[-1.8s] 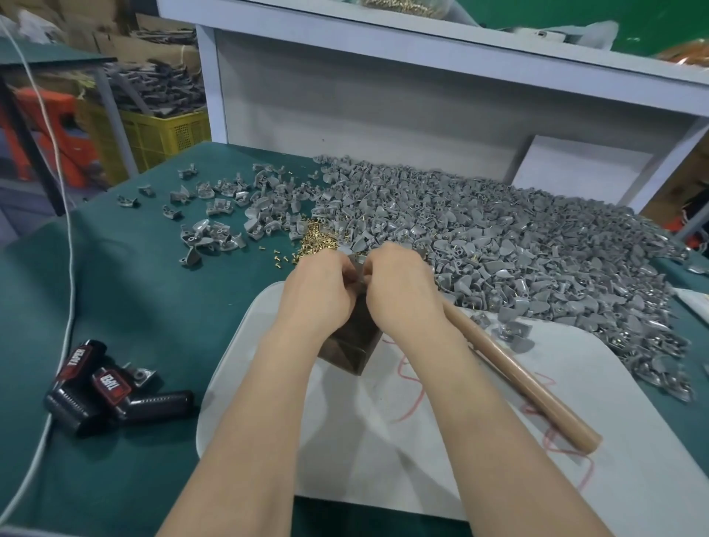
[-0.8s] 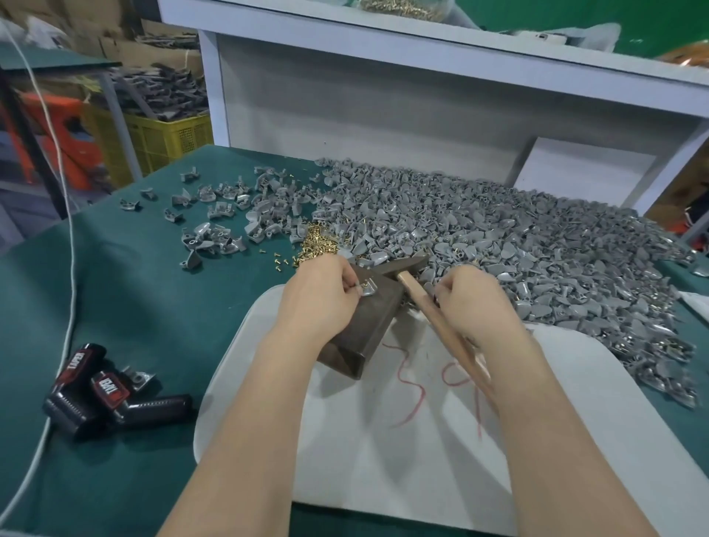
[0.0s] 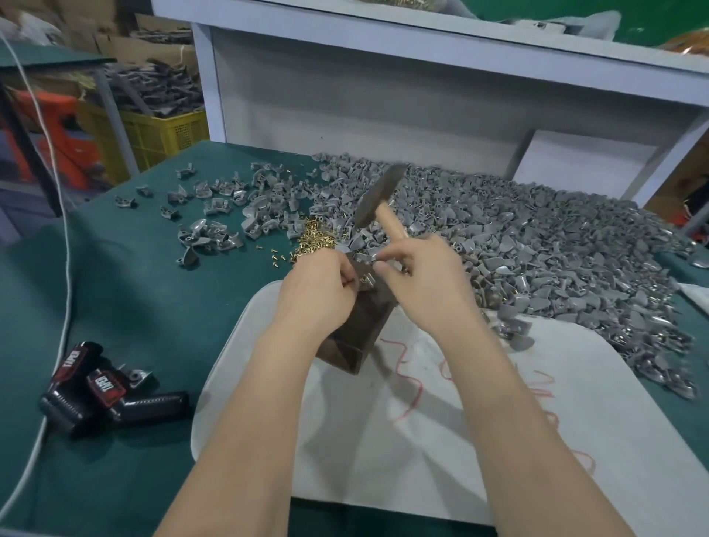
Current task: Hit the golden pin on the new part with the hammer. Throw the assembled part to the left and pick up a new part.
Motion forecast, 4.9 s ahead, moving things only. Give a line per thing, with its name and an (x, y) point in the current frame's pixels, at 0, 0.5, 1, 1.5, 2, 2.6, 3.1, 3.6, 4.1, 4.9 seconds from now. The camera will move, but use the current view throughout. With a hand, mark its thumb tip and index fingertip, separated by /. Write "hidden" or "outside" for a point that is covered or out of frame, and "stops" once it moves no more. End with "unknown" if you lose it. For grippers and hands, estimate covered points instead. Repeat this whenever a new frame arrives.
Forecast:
wooden-handled hammer: (392, 225) (372, 237) (373, 237) (407, 236) (409, 215) (415, 211) (410, 265) (461, 331) stops
small gray metal part: (366, 281) (358, 279) (359, 279) (363, 280) (362, 280) (360, 279) (359, 275) (307, 240) hidden hidden
small gray metal part: hidden hidden hidden hidden hidden hidden hidden (433, 205) (388, 207) (306, 210)
left hand: (353, 279)/(358, 281) (351, 281)/(357, 282) (350, 280)/(357, 282) (350, 280)/(356, 281) (350, 276)/(352, 282) (347, 275)/(351, 283) (346, 271)/(350, 276) (320, 223)/(317, 208) (250, 240)/(247, 226) (302, 206)/(306, 212)
right hand: (377, 257)/(368, 250) (366, 267)/(359, 250) (367, 271)/(361, 256) (420, 257)/(409, 216) (431, 259)/(413, 204) (432, 262)/(415, 208) (410, 263)/(418, 270) (408, 203)/(406, 184) (277, 245)/(287, 238) (323, 228)/(310, 220)

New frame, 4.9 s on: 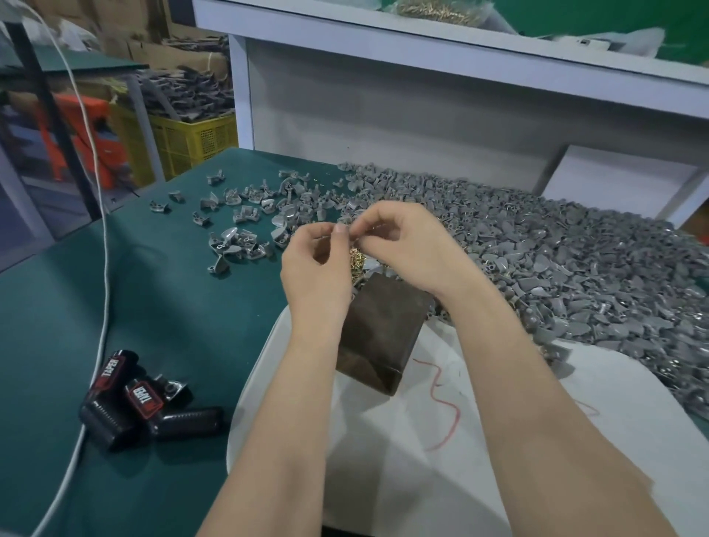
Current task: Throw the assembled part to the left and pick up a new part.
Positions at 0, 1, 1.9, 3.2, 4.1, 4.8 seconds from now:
wooden-handled hammer: (503, 358) (503, 358) (503, 358) (503, 358) (453, 289) (474, 240)
small gray metal part: (345, 225) (338, 220) (398, 297) (393, 291) (397, 298) (396, 297)
left hand: (341, 221)/(344, 227) (329, 220)/(328, 220) (385, 291)/(391, 298) (387, 291)/(388, 295) (385, 292)/(390, 297) (384, 294)/(389, 301)
right hand: (361, 243)/(349, 236) (343, 239)/(343, 245) (399, 283)/(402, 283) (399, 287)/(400, 294) (457, 306)/(467, 306) (470, 278)/(463, 226)

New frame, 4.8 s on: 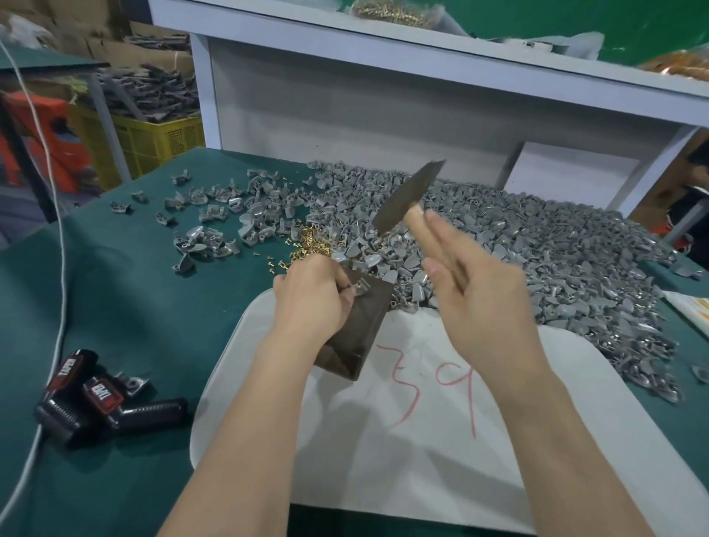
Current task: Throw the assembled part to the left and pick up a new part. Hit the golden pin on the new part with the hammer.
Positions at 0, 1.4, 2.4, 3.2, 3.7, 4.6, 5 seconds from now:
wooden-handled hammer: (420, 227) (538, 424) (538, 424) (538, 424) (538, 424) (538, 424) (494, 376)
small gray metal part: (360, 287) hidden (229, 270) stops
small gray metal part: hidden hidden (290, 222) (274, 224) (367, 291) (360, 284) (356, 272)
left hand: (348, 285)/(353, 291) (271, 223)/(266, 205) (287, 223)/(288, 205) (260, 226)/(259, 216) (358, 278)/(362, 280) (359, 287)/(358, 286) (350, 281)/(352, 286)
right hand: (422, 264)/(413, 215) (356, 226)/(376, 184) (317, 237)/(285, 240) (293, 241)/(292, 239) (400, 270)/(384, 259) (368, 280)/(364, 283) (375, 273)/(363, 269)

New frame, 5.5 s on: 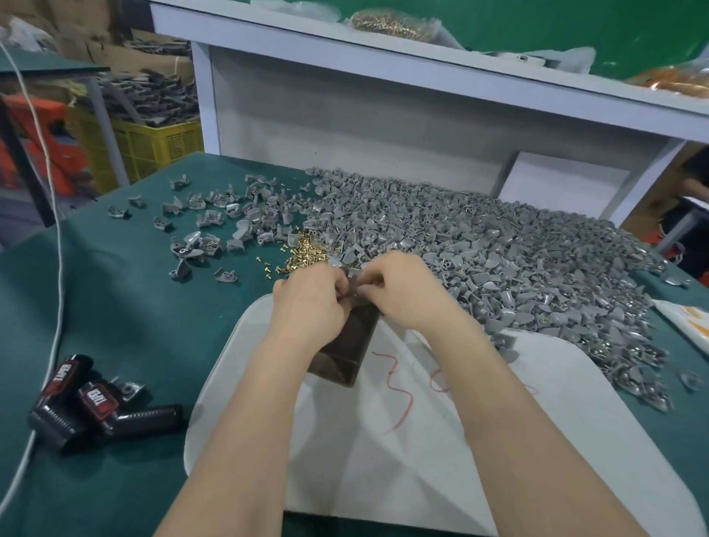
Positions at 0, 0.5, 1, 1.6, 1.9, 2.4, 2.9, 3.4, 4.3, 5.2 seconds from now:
wooden-handled hammer: (414, 303) (402, 287) (383, 274) (377, 274) (377, 276) (401, 277) (400, 271) (424, 272) (435, 285) (437, 267)
small gray metal part: (353, 288) (355, 293) (353, 295) (354, 296) (352, 295) (352, 286) (347, 281) (371, 287) (384, 302) (377, 292)
left hand: (351, 290)/(350, 295) (345, 290)/(348, 291) (342, 293)/(347, 297) (346, 290)/(345, 293) (343, 289)/(344, 292) (340, 284)/(343, 286) (338, 284)/(342, 280) (360, 281)/(369, 281) (378, 289)/(387, 287) (366, 288)/(379, 292)
right hand: (365, 284)/(358, 288) (403, 299)/(415, 298) (393, 287)/(380, 251) (390, 279)/(377, 242) (392, 285)/(379, 247) (400, 276)/(410, 260) (402, 275)/(393, 254) (418, 272)/(412, 257) (425, 278)/(416, 282) (438, 279)/(427, 254)

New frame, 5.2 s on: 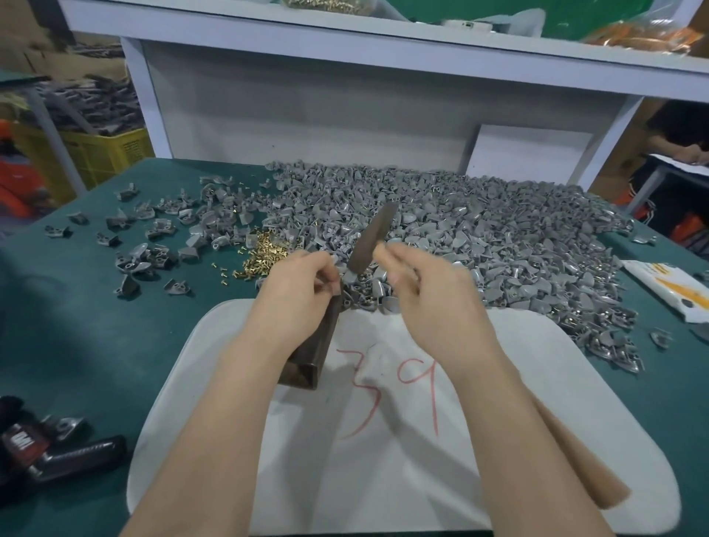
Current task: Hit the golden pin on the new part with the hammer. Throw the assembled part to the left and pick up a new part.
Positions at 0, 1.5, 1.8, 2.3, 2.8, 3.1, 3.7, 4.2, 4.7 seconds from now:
wooden-handled hammer: (384, 256) (399, 265) (395, 280) (410, 285) (376, 313) (363, 318) (400, 359) stops
dark metal block: (312, 349) (312, 349) (280, 337) (266, 330) (303, 343) stops
small gray metal part: (336, 287) (337, 289) (335, 281) (331, 266) (327, 250) (320, 256) hidden hidden hidden
small gray metal part: hidden hidden hidden hidden hidden hidden (242, 234) (190, 228) (197, 235)
left hand: (325, 284)/(336, 287) (321, 283)/(332, 285) (361, 298)/(356, 267) (349, 308)/(350, 292) (322, 244)/(327, 244) (313, 257)/(315, 246) (155, 248)/(141, 231) (190, 237)/(183, 214) (202, 239)/(197, 230)
right hand: (394, 267)/(382, 241) (403, 274)/(393, 249) (398, 282)/(392, 264) (408, 281)/(400, 274) (370, 299)/(382, 320) (377, 293)/(384, 291) (228, 241)/(227, 211) (193, 229)/(207, 228) (247, 269)/(253, 259)

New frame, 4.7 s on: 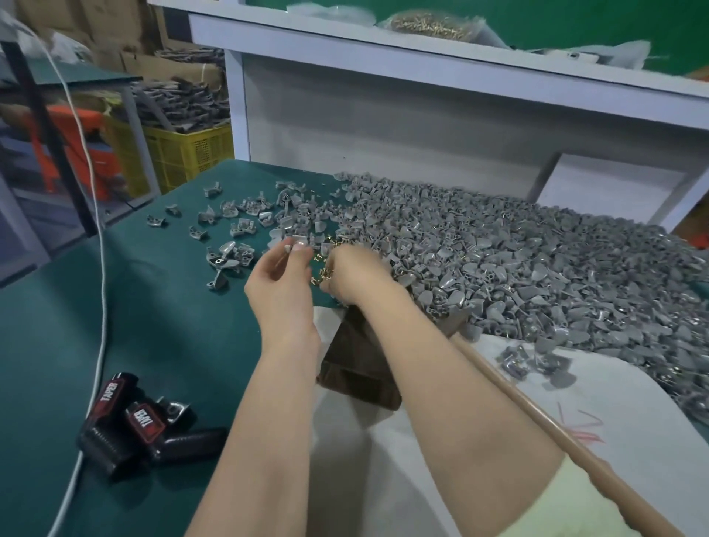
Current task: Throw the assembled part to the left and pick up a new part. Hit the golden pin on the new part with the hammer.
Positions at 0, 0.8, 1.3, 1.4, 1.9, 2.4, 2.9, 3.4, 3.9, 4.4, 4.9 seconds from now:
wooden-handled hammer: (521, 399) (521, 399) (521, 399) (521, 399) (521, 399) (521, 399) (481, 364) (508, 285) (457, 305) (484, 331) (471, 335)
small gray metal part: (297, 242) (320, 236) (405, 306) (402, 305) (398, 299) (396, 296) (404, 312) (400, 310) (395, 310) (397, 305) (399, 305)
left hand: (301, 247)/(297, 237) (313, 239)/(312, 238) (400, 306)/(396, 308) (399, 308)/(400, 310) (394, 308)/(397, 309) (392, 306)/(392, 306) (394, 307)/(395, 312) (389, 308)/(390, 314) (386, 307)/(388, 312) (386, 301)/(386, 306) (391, 304)/(391, 301)
right hand: (326, 278)/(330, 268) (345, 256)/(342, 253) (419, 295)/(412, 294) (408, 300)/(401, 298) (407, 302)/(403, 304) (411, 295)/(404, 294) (463, 366)/(479, 375) (479, 288)/(480, 242) (437, 306)/(425, 267) (460, 312)/(464, 335) (458, 315)/(462, 317)

